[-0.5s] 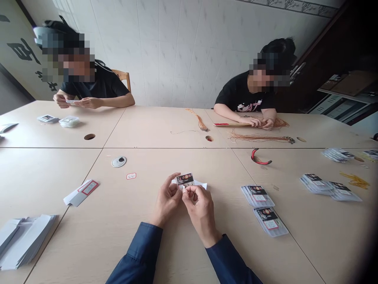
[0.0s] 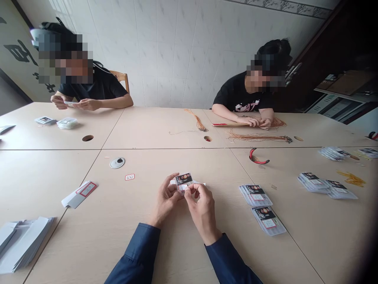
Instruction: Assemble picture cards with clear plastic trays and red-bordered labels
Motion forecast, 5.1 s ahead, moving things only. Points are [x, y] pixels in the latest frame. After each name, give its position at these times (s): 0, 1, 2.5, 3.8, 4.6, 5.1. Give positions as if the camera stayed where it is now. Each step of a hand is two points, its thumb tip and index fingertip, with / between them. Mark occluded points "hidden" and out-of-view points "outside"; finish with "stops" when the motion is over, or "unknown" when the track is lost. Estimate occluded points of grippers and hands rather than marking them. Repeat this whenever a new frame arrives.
right hand: [188, 188]/[189, 190] [185, 192]/[186, 195] [191, 188]/[192, 190] [190, 187]/[193, 191] [190, 185]/[195, 194] [194, 184]/[197, 189]

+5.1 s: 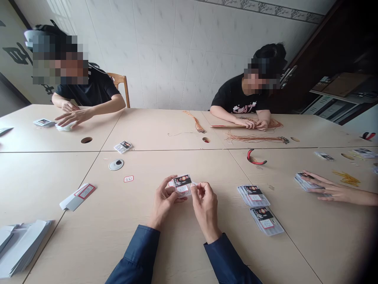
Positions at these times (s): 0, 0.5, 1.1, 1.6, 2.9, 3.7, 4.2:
clear plastic tray with picture card and red-bordered label: [183, 185] [183, 186] [183, 186] [176, 192] [185, 202] [187, 207] [264, 222]
left hand: [183, 190]/[178, 177] [181, 191]/[177, 176] [181, 190]/[177, 176] [180, 198]/[168, 185] [196, 218]/[179, 200] [188, 218]/[179, 198] [191, 219]/[188, 203]
right hand: [193, 185]/[195, 190] [191, 186]/[192, 184] [193, 185]/[191, 184] [192, 197]/[192, 191] [193, 207]/[193, 207] [187, 222]/[197, 205] [254, 230]/[274, 221]

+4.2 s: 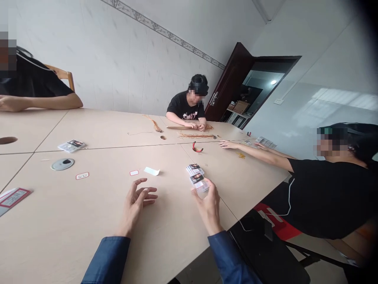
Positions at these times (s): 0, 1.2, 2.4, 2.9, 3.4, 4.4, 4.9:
clear plastic tray with picture card: [72, 146] [72, 146] [78, 145] [124, 165] [129, 188] stops
blank white backing strip: [152, 171] [152, 171] [154, 170] [154, 170] [151, 170] outside outside
left hand: [149, 187]/[147, 181] [151, 190]/[150, 187] [80, 151]/[65, 136] [128, 167]/[111, 159] [134, 191]/[121, 178] outside outside
right hand: [193, 189]/[203, 179] [197, 183]/[207, 174] [159, 172]/[157, 177] [158, 173]/[156, 175] [159, 174]/[156, 174] [149, 178]/[146, 182] [148, 180]/[145, 183]

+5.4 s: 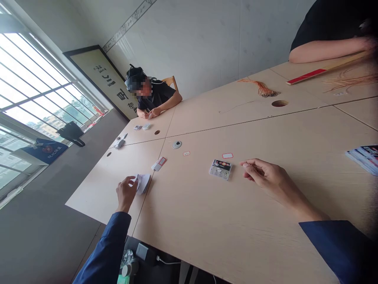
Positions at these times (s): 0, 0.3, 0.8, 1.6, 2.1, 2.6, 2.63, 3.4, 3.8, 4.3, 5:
white strip with red-bordered label: hidden hidden hidden hidden [161, 161] [160, 161] [161, 162] [157, 155] [232, 175] [241, 171] [240, 171]
left hand: [137, 180]/[136, 178] [143, 182]/[142, 179] [138, 186]/[139, 183] [131, 190]/[128, 186] [163, 166]/[158, 157] [161, 163]/[159, 163] [161, 163]/[159, 163] [162, 152]/[160, 158] [234, 169]/[230, 175] [167, 162]/[162, 154] [162, 165]/[160, 163]
right hand: [244, 165]/[241, 169] [244, 166]/[242, 168] [244, 166]/[242, 168] [245, 166]/[242, 167] [245, 164]/[241, 167] [245, 163]/[241, 168] [245, 164]/[241, 168] [244, 163]/[241, 169] [239, 168]/[239, 175] [246, 163]/[253, 175] [244, 165]/[249, 176]

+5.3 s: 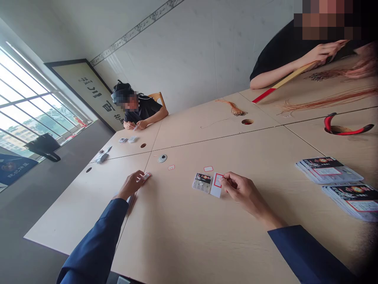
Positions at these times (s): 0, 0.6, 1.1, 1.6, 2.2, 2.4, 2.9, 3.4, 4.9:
clear plastic tray with picture card: [203, 182] [203, 182] [203, 182] [203, 182] [203, 182] [203, 182] [203, 182] [203, 182] [194, 176]
left hand: [144, 179]/[145, 177] [144, 180]/[144, 179] [145, 180]/[145, 173] [147, 181]/[146, 172] [121, 186]/[121, 182] [108, 198]/[109, 199] [116, 196]/[115, 194] [132, 194]/[132, 187] [199, 186]/[189, 168]

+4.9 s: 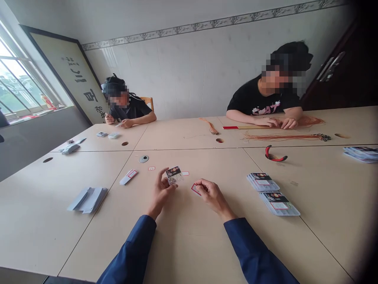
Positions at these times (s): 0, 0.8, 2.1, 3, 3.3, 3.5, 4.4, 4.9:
clear plastic tray with picture card: [174, 176] [183, 175] [190, 176] [191, 178] stops
white strip with red-bordered label: [197, 189] [192, 200] stops
left hand: [177, 185]/[170, 168] [182, 173]/[179, 169] [189, 178]/[187, 168] stops
right hand: [197, 185]/[195, 191] [191, 199]/[186, 202] [191, 178]/[196, 170] [193, 181]/[195, 174] stops

